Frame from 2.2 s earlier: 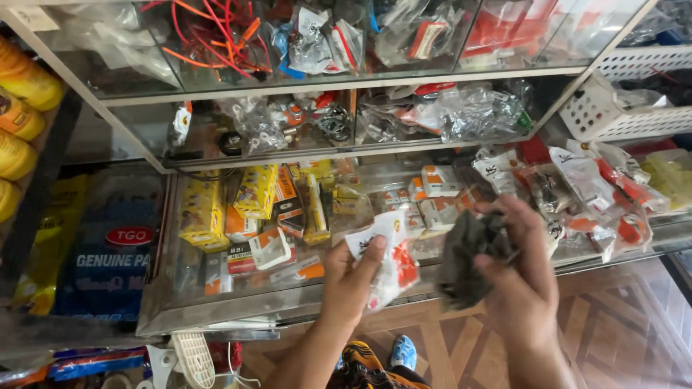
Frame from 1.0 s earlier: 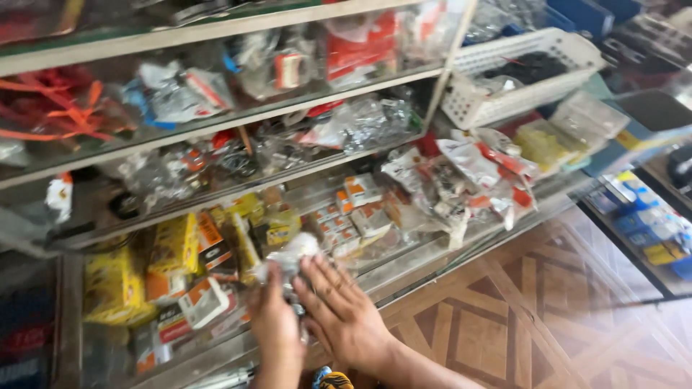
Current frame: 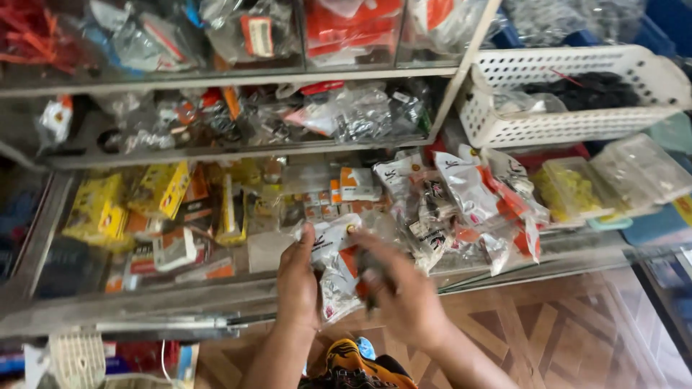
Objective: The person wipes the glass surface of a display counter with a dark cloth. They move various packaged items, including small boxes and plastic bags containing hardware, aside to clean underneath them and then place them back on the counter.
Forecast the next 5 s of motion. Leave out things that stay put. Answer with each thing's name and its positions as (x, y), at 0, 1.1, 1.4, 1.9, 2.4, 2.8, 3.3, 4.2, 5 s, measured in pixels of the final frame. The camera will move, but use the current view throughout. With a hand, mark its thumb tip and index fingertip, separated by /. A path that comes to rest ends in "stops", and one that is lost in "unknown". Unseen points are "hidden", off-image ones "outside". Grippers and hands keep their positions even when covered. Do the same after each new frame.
dark gray cloth: (372, 272) (321, 231) (354, 224) (318, 229) (346, 208) (331, 219) (336, 228) (337, 257) (320, 240)
white and orange parts packet: (337, 266) (305, 261) (303, 236) (300, 247) (316, 246) (308, 239) (305, 241) (321, 226) (306, 220)
left hand: (303, 228)/(329, 227) (299, 227)/(299, 194) (305, 248)/(307, 197) (302, 257)/(307, 205) (307, 266)/(314, 203) (306, 265)/(315, 202) (301, 274)/(316, 206) (311, 254)/(315, 193) (306, 257)/(307, 186)
right hand: (369, 275)/(363, 239) (317, 260)/(314, 221) (349, 229)/(360, 213) (318, 252)/(319, 229) (346, 208)/(352, 195) (323, 245)/(320, 222) (322, 262)/(320, 224) (340, 283)/(328, 265) (319, 257)/(308, 236)

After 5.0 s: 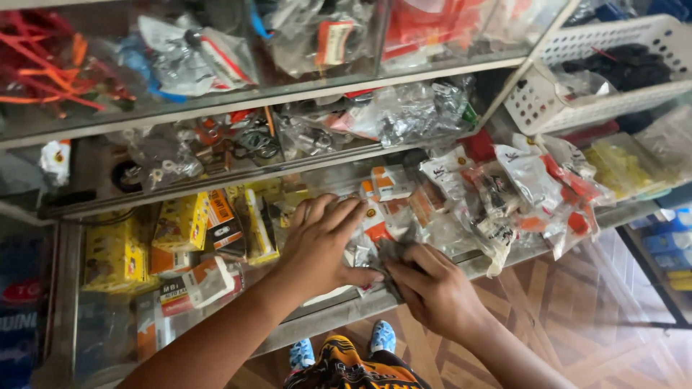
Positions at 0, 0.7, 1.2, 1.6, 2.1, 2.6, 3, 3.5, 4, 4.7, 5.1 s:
dark gray cloth: (398, 265) (397, 206) (371, 268) (430, 251) (447, 246) (388, 237) (350, 236) (427, 244) (401, 255) (422, 231) (399, 248)
white and orange parts packet: (370, 242) (379, 246) (363, 228) (384, 255) (379, 247) (358, 240) (370, 235) (371, 249) (365, 252) (375, 250) (365, 252)
left hand: (379, 282)/(361, 204) (381, 281)/(358, 203) (339, 250)/(359, 228) (359, 229)/(348, 228) (343, 209)/(343, 214) (338, 203)/(340, 213) (341, 209)/(343, 210) (343, 214)/(342, 220) (347, 215)/(344, 220) stops
right hand: (398, 282)/(385, 262) (393, 196)/(391, 183) (346, 301)/(374, 249) (411, 249)/(412, 245) (430, 241)/(432, 222) (390, 266)/(377, 243) (366, 267)/(360, 248) (425, 267)/(415, 251) (394, 270)/(390, 258) (422, 224)/(422, 214) (396, 257)/(394, 247)

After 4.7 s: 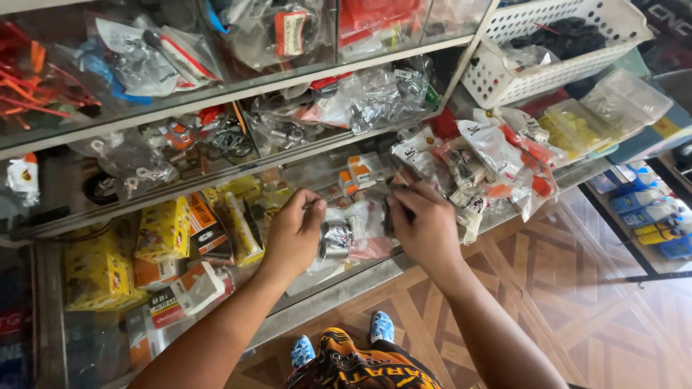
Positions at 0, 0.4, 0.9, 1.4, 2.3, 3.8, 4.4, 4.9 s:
dark gray cloth: (396, 207) (376, 227) (368, 226) (356, 229) (357, 227) (384, 243) (453, 287) (509, 225)
white and orange parts packet: (355, 233) (345, 236) (334, 237) (312, 257) (336, 246) (355, 228) (391, 192) (394, 196)
left hand: (324, 203)/(320, 208) (325, 203)/(320, 205) (326, 214)/(324, 208) (315, 210)/(314, 203) (324, 214)/(320, 209) (344, 260)/(342, 210) (399, 218)/(387, 174) (393, 214)/(393, 149)
right hand: (394, 201)/(393, 192) (374, 236)/(371, 228) (356, 252)/(347, 237) (319, 267)/(305, 246) (369, 256)/(349, 228) (366, 275)/(375, 243) (448, 281)/(448, 288) (482, 233)/(473, 219)

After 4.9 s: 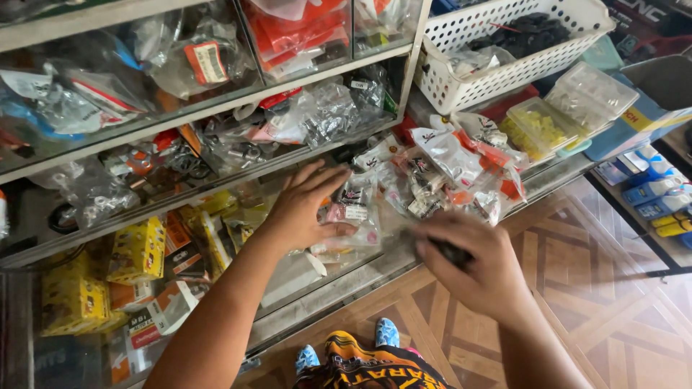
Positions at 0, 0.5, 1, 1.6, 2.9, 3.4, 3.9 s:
dark gray cloth: (446, 249) (356, 233) (299, 277) (297, 278) (248, 291) (302, 248) (291, 286)
white and orange parts packet: (353, 216) (339, 216) (323, 215) stops
white and orange parts packet: outside outside outside outside (270, 258) (275, 283) (257, 302)
left hand: (352, 235)/(348, 170) (343, 231)/(340, 175) (95, 237)/(80, 236) outside (277, 309)/(248, 269) (285, 316)/(258, 252) (248, 316)/(250, 276)
right hand: (418, 257)/(411, 243) (350, 249)/(355, 242) (296, 284)/(290, 269) (292, 281)/(288, 268) (269, 301)/(249, 271) (318, 263)/(302, 242) (288, 307)/(291, 297)

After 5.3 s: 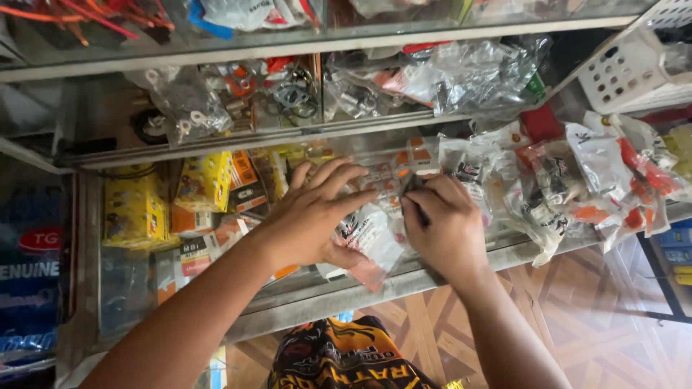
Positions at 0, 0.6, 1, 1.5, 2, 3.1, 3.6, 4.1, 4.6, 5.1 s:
dark gray cloth: (417, 201) (423, 230) (382, 222) (364, 259) (419, 204) (354, 226) (434, 258) (458, 261) (392, 245) (369, 251)
white and orange parts packet: (368, 242) (370, 242) (359, 244) (356, 233) (371, 241) (339, 242) (374, 257) (368, 249) (357, 240) (335, 245)
left hand: (356, 268)/(374, 194) (357, 269)/(376, 193) (355, 271)/(374, 195) (360, 288)/(378, 197) (362, 289)/(377, 189) (344, 272)/(355, 195) (346, 305)/(389, 210) (360, 228)/(346, 230) (353, 212)/(345, 200) (337, 283)/(356, 221)
right hand: (409, 200)/(412, 196) (406, 231)/(415, 221) (382, 246)/(382, 236) (361, 278)/(362, 267) (421, 220)/(410, 216) (358, 262)/(360, 223) (447, 265)/(439, 247) (466, 261)/(471, 242) (393, 274)/(390, 262) (367, 270)/(352, 248)

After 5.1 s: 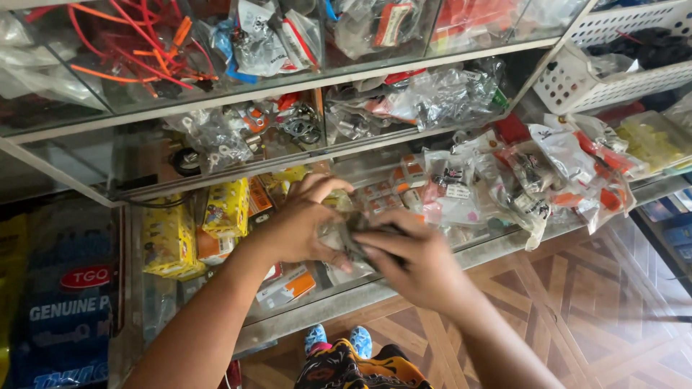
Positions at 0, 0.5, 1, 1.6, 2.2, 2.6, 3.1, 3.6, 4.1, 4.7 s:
dark gray cloth: (372, 240) (394, 237) (385, 235) (385, 231) (450, 230) (427, 252) (426, 286) (504, 195) (404, 248) (448, 245)
white and orange parts packet: (344, 246) (359, 245) (351, 247) (355, 251) (385, 253) (376, 249) (399, 257) (464, 181) (460, 189) (460, 189)
clear bag of metal eyelets: (214, 136) (214, 136) (214, 136) (214, 136) (214, 136) (214, 136) (214, 136) (214, 136) (193, 139) (375, 244)
left hand: (348, 277)/(360, 225) (339, 282)/(358, 223) (342, 282)/(352, 226) (366, 271)/(374, 224) (358, 281)/(361, 229) (357, 276)/(361, 225) (378, 279)/(372, 239) (178, 135)/(157, 140) (199, 127)/(180, 130) (367, 241)/(365, 220)
right hand: (372, 257)/(357, 238) (397, 256)/(382, 242) (375, 242)/(382, 237) (380, 248)/(379, 239) (444, 232)/(444, 221) (425, 267)/(431, 263) (392, 288)/(402, 242) (475, 224)/(486, 186) (397, 248)/(397, 232) (438, 230)/(435, 221)

